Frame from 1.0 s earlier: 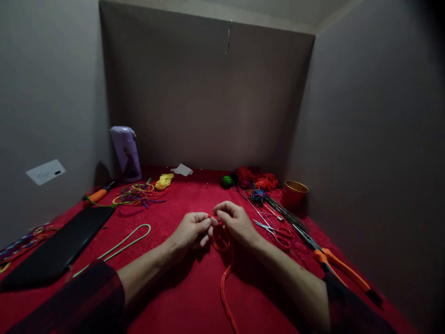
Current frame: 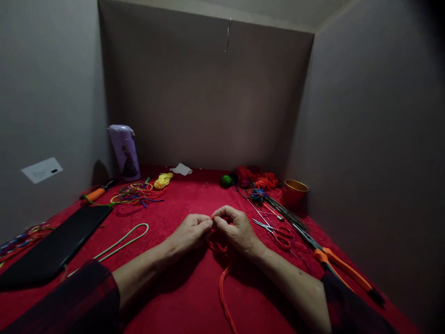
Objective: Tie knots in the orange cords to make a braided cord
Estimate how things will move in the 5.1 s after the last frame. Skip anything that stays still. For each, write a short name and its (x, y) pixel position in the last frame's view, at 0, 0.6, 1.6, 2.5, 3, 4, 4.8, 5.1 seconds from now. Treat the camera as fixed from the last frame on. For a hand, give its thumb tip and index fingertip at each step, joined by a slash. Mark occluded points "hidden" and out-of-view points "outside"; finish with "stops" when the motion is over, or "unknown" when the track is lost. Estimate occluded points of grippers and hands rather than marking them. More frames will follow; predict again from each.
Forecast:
bunch of orange cords: (227, 269) (228, 266) (232, 254) (159, 214) stops
left hand: (219, 221)/(209, 233) (214, 223)/(215, 235) (212, 214)/(211, 226) (221, 238)/(226, 220) (212, 213)/(210, 220) (215, 214)/(210, 222) (213, 220)/(215, 224) (214, 225)/(216, 230)
right hand: (216, 218)/(212, 220) (215, 223)/(210, 216) (233, 197)/(231, 205) (221, 207)/(223, 212) (226, 201)/(226, 207) (221, 210)/(221, 217) (214, 222)/(214, 228) (215, 219)/(218, 227)

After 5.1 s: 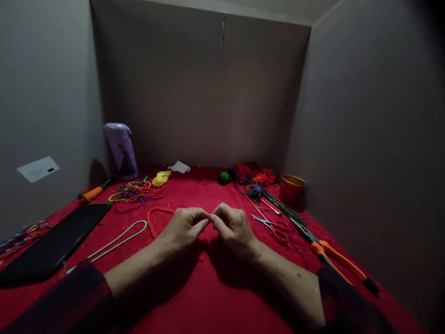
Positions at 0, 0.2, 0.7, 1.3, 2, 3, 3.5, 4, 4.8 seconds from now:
left hand: (210, 220)/(213, 225) (212, 215)/(207, 223) (212, 212)/(206, 219) (210, 212)/(207, 219) (209, 216)/(207, 225) (205, 218)/(209, 218) (210, 217)/(209, 221) (209, 216)/(206, 220) (211, 213)/(206, 217)
right hand: (212, 214)/(214, 222) (216, 207)/(212, 210) (209, 215)/(213, 218) (210, 216)/(211, 221) (214, 220)/(210, 223) (215, 217)/(211, 220) stops

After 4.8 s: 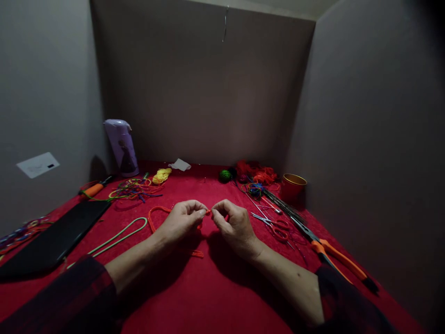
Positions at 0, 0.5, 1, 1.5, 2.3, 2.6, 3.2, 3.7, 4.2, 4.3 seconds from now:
left hand: (212, 211)/(206, 214) (213, 214)/(208, 217) (210, 216)/(206, 216) (203, 214)/(204, 220) (202, 213)/(201, 219) (202, 213)/(200, 219) (203, 213)/(205, 217) (206, 210)/(208, 209) (211, 214)/(206, 214) (211, 214)/(206, 214)
right hand: (216, 211)/(213, 215) (214, 212)/(213, 216) (215, 211)/(212, 215) (215, 201)/(209, 222) (212, 208)/(210, 219) (210, 209)/(210, 219) (210, 212)/(210, 219) (211, 214)/(211, 218) (215, 215)/(211, 220) (214, 216)/(210, 220)

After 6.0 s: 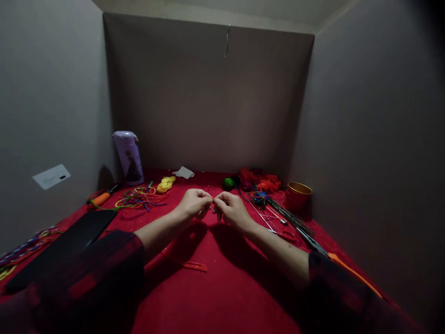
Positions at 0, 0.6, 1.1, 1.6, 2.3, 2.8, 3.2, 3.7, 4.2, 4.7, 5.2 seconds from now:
bunch of orange cords: (182, 263) (187, 269) stops
left hand: (212, 201)/(212, 203) (211, 186)/(212, 190) (210, 185)/(211, 190) (212, 186)/(210, 191) (207, 188)/(207, 190) (205, 189)/(206, 189) (205, 187)/(206, 188) (206, 189)/(208, 188) (206, 189)/(208, 189) stops
right hand: (215, 199)/(214, 207) (212, 185)/(209, 190) (212, 185)/(209, 189) (211, 187)/(210, 189) (211, 187)/(209, 188) (212, 187)/(211, 189) (213, 187)/(211, 188) (212, 187)/(211, 189) (212, 187)/(211, 189) (213, 188)/(212, 188) (210, 188)/(207, 185)

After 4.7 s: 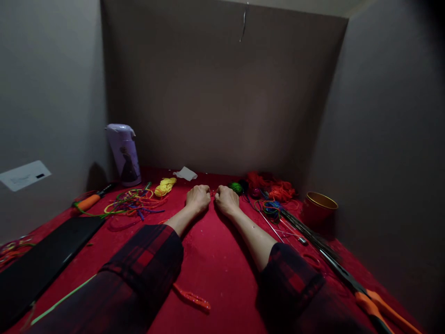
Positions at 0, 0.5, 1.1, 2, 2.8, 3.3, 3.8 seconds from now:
bunch of orange cords: (188, 296) (187, 295) (187, 295) (188, 297) (187, 296) (209, 229) (224, 270)
left hand: (208, 193)/(210, 194) (207, 194)/(209, 195) (207, 194)/(209, 195) (206, 194)/(208, 196) (208, 194)/(209, 195) (207, 251)/(199, 265) outside
right hand: (219, 193)/(217, 193) (215, 193)/(212, 189) (214, 192)/(209, 194) (214, 194)/(212, 193) (216, 191)/(213, 191) (215, 205)/(214, 214) (224, 288)/(218, 301)

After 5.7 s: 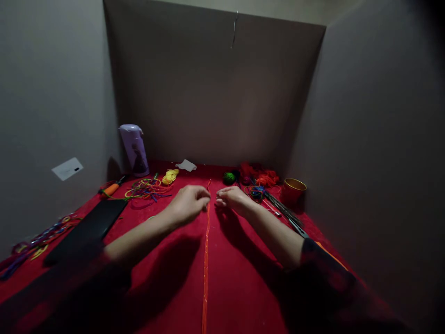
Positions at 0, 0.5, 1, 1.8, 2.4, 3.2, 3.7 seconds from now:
bunch of orange cords: (207, 249) (208, 228) stops
left hand: (209, 204)/(211, 207) (213, 183)/(211, 186) (210, 183)/(207, 184) (210, 183)/(206, 184) (211, 181)/(210, 183) stops
right hand: (217, 195)/(219, 197) (212, 184)/(210, 185) stops

